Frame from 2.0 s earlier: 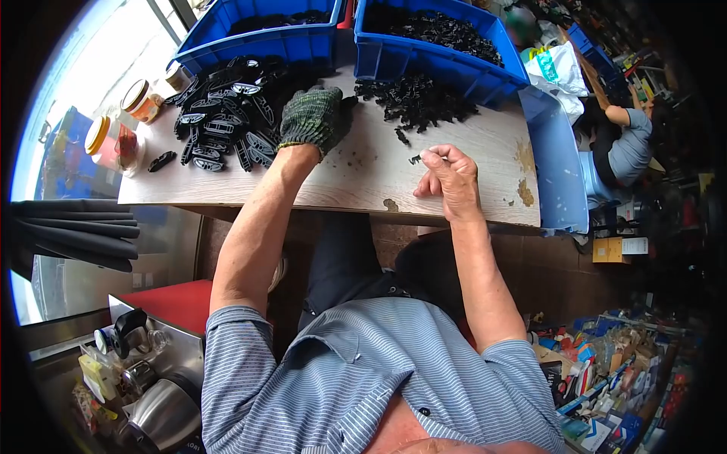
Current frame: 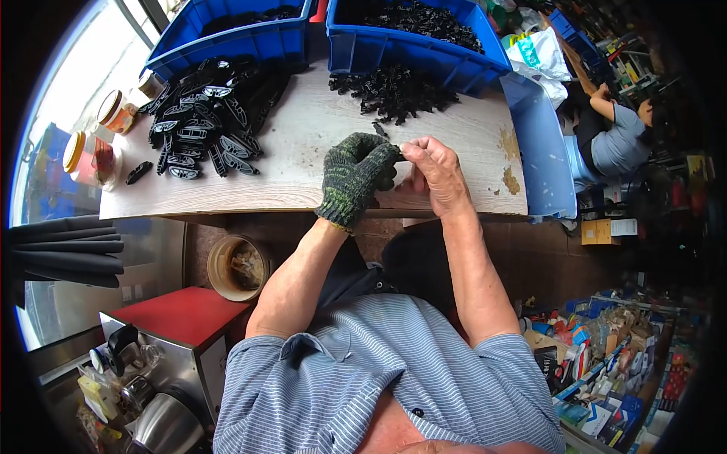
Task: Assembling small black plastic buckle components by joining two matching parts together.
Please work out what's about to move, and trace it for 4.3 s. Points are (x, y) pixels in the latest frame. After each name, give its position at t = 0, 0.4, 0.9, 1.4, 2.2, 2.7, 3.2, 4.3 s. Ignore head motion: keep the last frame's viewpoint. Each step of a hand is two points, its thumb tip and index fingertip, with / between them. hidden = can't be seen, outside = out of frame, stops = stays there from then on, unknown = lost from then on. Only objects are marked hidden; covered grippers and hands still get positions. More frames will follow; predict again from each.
black oval buckle shell: (396, 152) (403, 157) (422, 149) (530, 157) hidden hidden hidden hidden
small black spring clip: (379, 129) (379, 129) (379, 129) (391, 141) (409, 160) (409, 156) (410, 154) hidden
black oval buckle shell: hidden hidden hidden hidden hidden (282, 152) (288, 149) (399, 161)
left hand: (393, 147)/(389, 151) (391, 156)/(389, 157) (373, 134)/(375, 114) (381, 137)/(384, 131) (381, 168)/(378, 148) (299, 192)/(303, 173) (289, 161)/(278, 159) (400, 171)/(396, 157)
right hand: (407, 144)/(410, 150) (403, 152)/(416, 174) (444, 145)/(444, 170) (493, 143)/(490, 151) (417, 156)/(417, 155) (420, 150)/(421, 153) (421, 148)/(422, 152) (411, 157)/(409, 153)

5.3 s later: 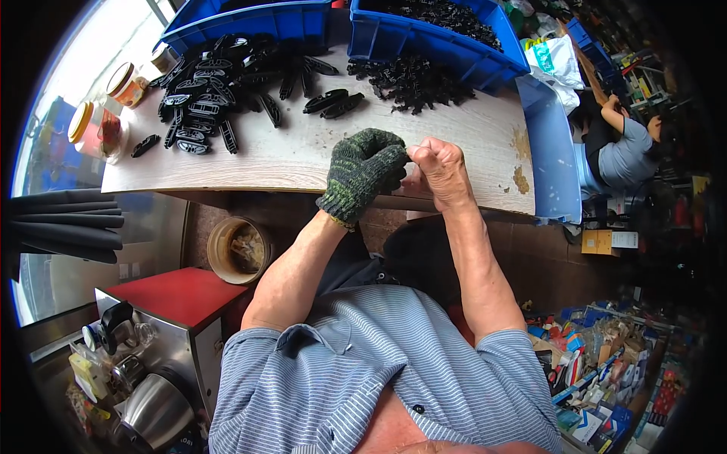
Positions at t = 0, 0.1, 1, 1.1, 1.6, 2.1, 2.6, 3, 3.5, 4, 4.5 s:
black oval buckle shell: (407, 152) (407, 152) (517, 122) stops
black oval buckle shell: (342, 107) (342, 107) (349, 115) (351, 115) (349, 117) (346, 118) (356, 111) (356, 111) (359, 119) (380, 137) (383, 134)
small black spring clip: hidden hidden hidden hidden (380, 91) (394, 109) (374, 127) (372, 131) (383, 130) (386, 132) hidden
left hand: (400, 145)/(399, 149) (401, 147)/(400, 149) (338, 126)/(332, 122) (339, 127)/(333, 122) (339, 128)/(333, 117) (328, 126)/(325, 111) (366, 124)/(373, 121) (367, 129)/(371, 123) (347, 129)/(345, 117) (375, 144)/(375, 128) (372, 128)/(371, 133)
right hand: (411, 145)/(421, 165) (411, 146)/(421, 166) (463, 119)/(464, 124) (434, 113)/(434, 118) (382, 93)/(385, 96) (386, 92)/(388, 96) (377, 129)/(378, 130) (376, 132)/(379, 132) (394, 127)/(395, 128) stops

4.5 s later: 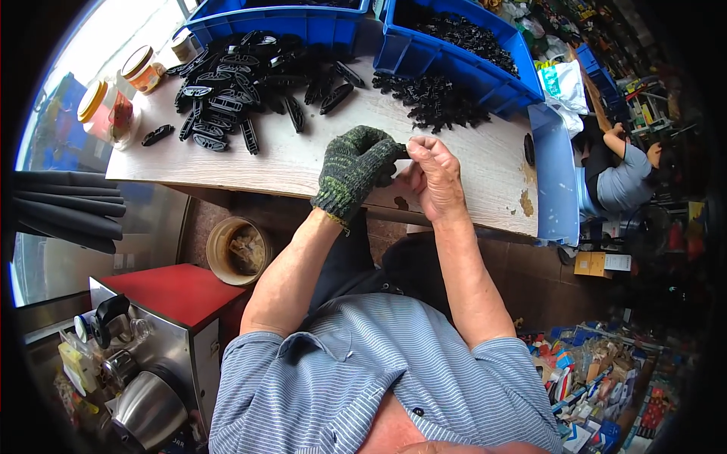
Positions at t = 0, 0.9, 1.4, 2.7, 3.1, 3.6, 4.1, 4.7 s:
black oval buckle shell: (406, 150) (454, 149) (540, 190) hidden hidden hidden hidden hidden
small black spring clip: hidden hidden hidden (441, 135) (428, 143) (430, 145) (424, 155) (423, 153)
left hand: (395, 143)/(393, 148) (401, 135)/(397, 118) (398, 163)/(395, 159) (400, 142)/(398, 137) (423, 142)/(422, 148) (422, 147)/(421, 145) (415, 146)/(411, 134) (358, 115)/(346, 111)
right hand: (412, 143)/(412, 143) (474, 149)/(467, 169) (513, 161)/(508, 166) (448, 135)/(447, 142) (427, 152)/(425, 155) (428, 156)/(427, 152) (431, 154)/(431, 154) (435, 150)/(435, 152)

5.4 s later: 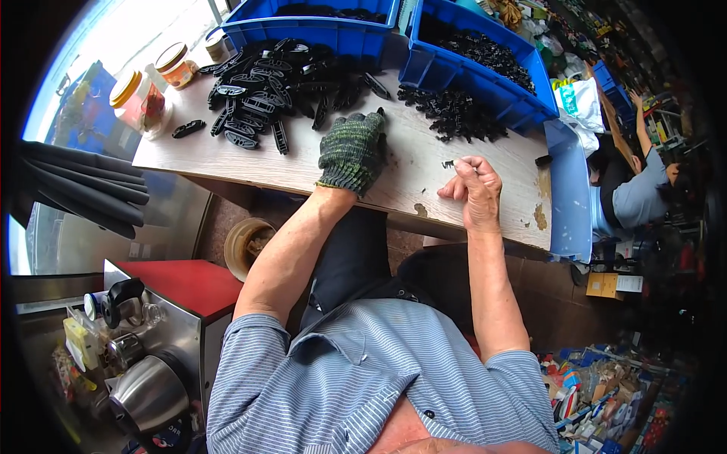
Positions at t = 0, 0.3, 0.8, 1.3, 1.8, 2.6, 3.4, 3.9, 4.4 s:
black oval buckle shell: (379, 113) (384, 116) (384, 117) (390, 126) (441, 161) (436, 159) (445, 159) (549, 171) hidden
left hand: (384, 134)/(381, 124) (383, 130)/(383, 120) (378, 124)/(373, 121) (383, 135)/(375, 129) (433, 169)/(433, 156) (425, 151)/(424, 156) (424, 154)/(423, 147) (428, 155)/(427, 142) (445, 140)/(442, 134)
right hand: (459, 162)/(459, 163) (460, 162)/(459, 163) (462, 161)/(460, 162) (462, 159)/(460, 160) (453, 158)/(450, 154) (442, 156)/(441, 158) (456, 158)/(450, 173) (551, 171)/(541, 179) (497, 161)/(496, 170)

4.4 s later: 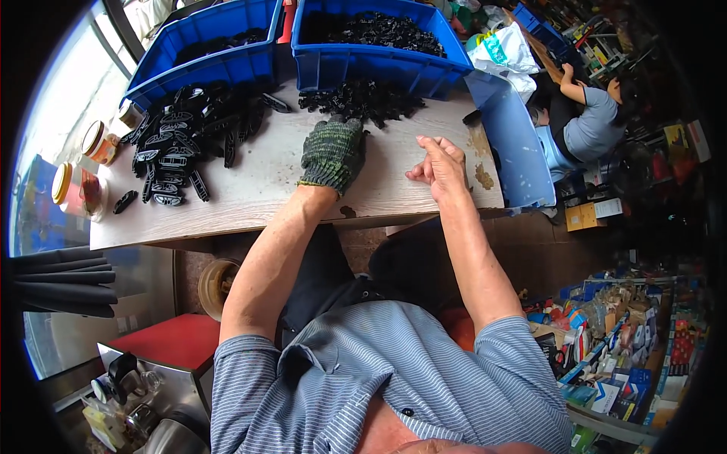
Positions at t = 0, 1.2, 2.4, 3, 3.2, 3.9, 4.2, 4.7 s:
black oval buckle shell: hidden hidden (349, 146) (375, 151) (376, 153) (374, 156) (401, 140) (490, 138)
small black spring clip: (365, 133) (366, 155) (378, 143) hidden hidden hidden hidden hidden
black oval buckle shell: (276, 102) (276, 102) (276, 102) (276, 102) (276, 102) (276, 102) (293, 113) (322, 133)
left hand: (360, 132)/(355, 127) (285, 125)/(279, 109) (339, 157)/(334, 141) (373, 153)/(372, 152) (372, 148)/(369, 154) (367, 153)/(367, 154) (313, 116)/(321, 94) (310, 141)/(309, 132)
right hand: (420, 136)/(422, 144) (376, 148)/(377, 151) (392, 142)/(389, 144) (385, 149)/(386, 146) (383, 144)/(384, 147) (378, 153)/(399, 172) (423, 134)/(423, 164) (429, 124)/(431, 131)

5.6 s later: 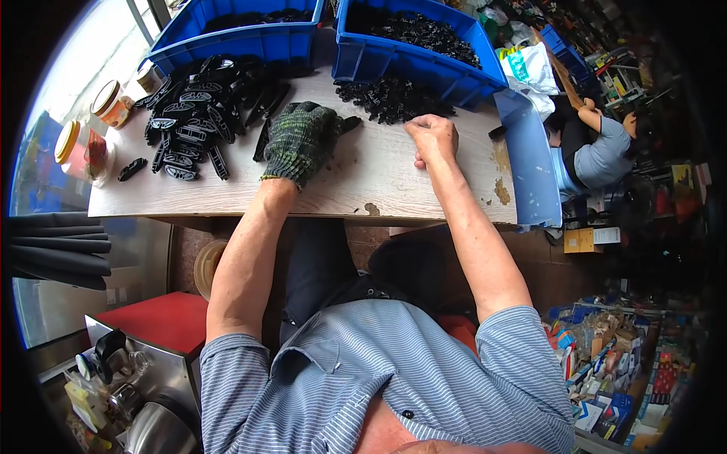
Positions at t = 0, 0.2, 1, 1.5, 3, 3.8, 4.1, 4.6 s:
black oval buckle shell: (348, 124) (347, 125) (340, 128) (351, 124) (402, 155) (416, 152) (501, 144) hidden
small black spring clip: (407, 123) (413, 130) (399, 143) (398, 155) hidden hidden hidden hidden
black oval buckle shell: (261, 142) (261, 142) (261, 142) (261, 142) (261, 142) (261, 142) (275, 123) (330, 132)
left hand: (337, 124)/(327, 125) (332, 116)/(327, 111) (399, 149)/(398, 143) (346, 121)/(343, 107) (399, 149)/(397, 154) (350, 153)/(343, 131) (277, 142)/(279, 124) (331, 134)/(320, 130)
right hand: (408, 124)/(409, 126) (414, 127)/(415, 129) (403, 144)/(404, 147) (406, 150)/(408, 153) (408, 147)/(406, 147) (437, 147)/(435, 167) (506, 145)/(496, 158) (430, 134)/(436, 140)

